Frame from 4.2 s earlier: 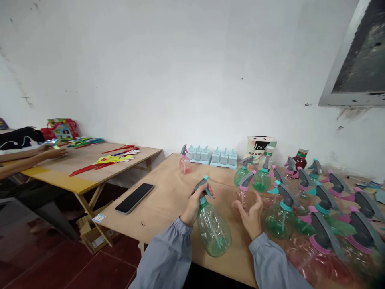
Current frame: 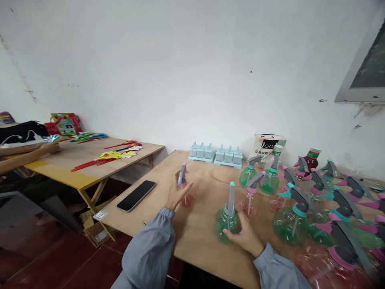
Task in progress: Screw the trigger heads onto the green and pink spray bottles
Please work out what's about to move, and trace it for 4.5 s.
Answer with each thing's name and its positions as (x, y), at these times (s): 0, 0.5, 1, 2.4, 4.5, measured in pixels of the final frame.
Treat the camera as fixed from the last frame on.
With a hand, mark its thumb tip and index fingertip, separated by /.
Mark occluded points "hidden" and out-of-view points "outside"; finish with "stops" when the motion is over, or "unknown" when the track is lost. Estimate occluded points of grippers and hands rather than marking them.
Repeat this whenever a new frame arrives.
pink spray bottle: (186, 191) (187, 171) (187, 161) stops
green spray bottle: (228, 221) (227, 219) (226, 217) (210, 212) (176, 169)
pink spray bottle: (249, 200) (249, 200) (249, 200) (249, 200) (237, 202)
left hand: (192, 182)/(185, 172) (192, 169)/(187, 166) (190, 159)/(177, 156) (203, 182)/(209, 182) (182, 167)/(168, 160)
right hand: (224, 228)/(228, 206) (224, 227)/(228, 206) (220, 230)/(226, 203) (253, 204)/(260, 195) (231, 209)/(241, 197)

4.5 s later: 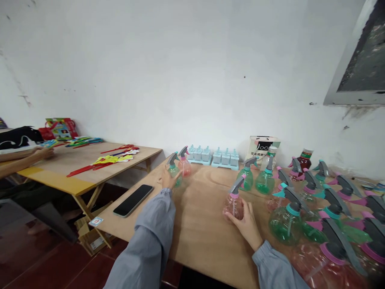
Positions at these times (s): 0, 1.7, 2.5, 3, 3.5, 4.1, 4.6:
pink spray bottle: (234, 204) (201, 205) (199, 210) (198, 214) (165, 209) (162, 189) (154, 189)
green spray bottle: (245, 177) (237, 190) (239, 204) (239, 204) (237, 204) (236, 204) (231, 207)
left hand: (180, 170)/(166, 163) (198, 187)/(201, 188) unknown
right hand: (228, 211)/(238, 199) (232, 196)/(245, 189) (236, 214)/(249, 202) (235, 213)/(247, 201) (235, 214)/(247, 202) (235, 214)/(246, 202) (229, 218)/(242, 200)

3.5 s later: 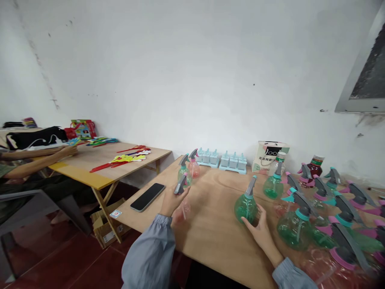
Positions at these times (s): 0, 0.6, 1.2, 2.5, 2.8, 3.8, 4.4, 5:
pink spray bottle: (182, 205) (176, 188) (173, 186) stops
green spray bottle: (246, 206) (245, 207) (240, 209) (218, 220) (215, 222) (209, 223) (199, 217) (175, 208)
pink spray bottle: (332, 265) (332, 265) (332, 265) hidden (282, 240) (259, 211) stops
left hand: (189, 187)/(186, 191) (183, 185)/(173, 182) (177, 187)/(163, 181) (220, 194)/(221, 194) (218, 192)/(219, 194) (219, 194)/(217, 196) (210, 193)/(209, 192) unknown

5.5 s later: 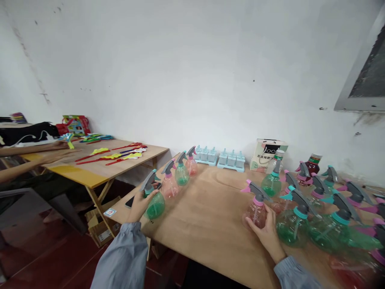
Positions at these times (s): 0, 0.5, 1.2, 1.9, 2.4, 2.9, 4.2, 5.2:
pink spray bottle: (256, 210) (250, 212) (249, 215) (225, 213) (226, 213) (222, 207) (208, 163) (210, 164)
green spray bottle: (293, 224) (293, 224) (293, 224) (293, 224) (298, 225) (296, 224) (265, 216) (227, 202)
left hand: (160, 189)/(157, 185) (182, 205)/(173, 192) (254, 205)/(235, 183) (221, 185)/(219, 185) (227, 189)/(224, 185) (224, 189)/(223, 186) (214, 159)/(208, 159) (218, 182)/(217, 182)
right hand: (248, 216)/(262, 202) (243, 219)/(255, 203) (239, 226)/(254, 206) (287, 243)/(309, 246) (291, 236)/(311, 226) (287, 231)/(309, 216) (260, 224)/(272, 207) (285, 209)/(292, 201)

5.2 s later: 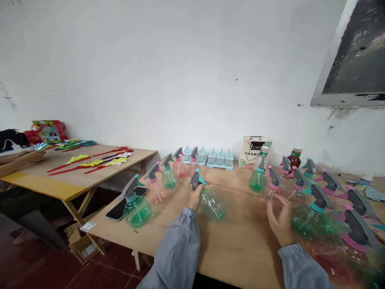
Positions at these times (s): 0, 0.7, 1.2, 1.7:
green spray bottle: (212, 202) (213, 208) (204, 204) (186, 191)
left hand: (204, 182)/(203, 182) (209, 185)/(210, 184) (206, 186)/(206, 179) (191, 181)/(183, 174)
right hand: (268, 203)/(274, 195) (269, 201)/(282, 194) (265, 200)/(286, 191) (261, 201)/(278, 191)

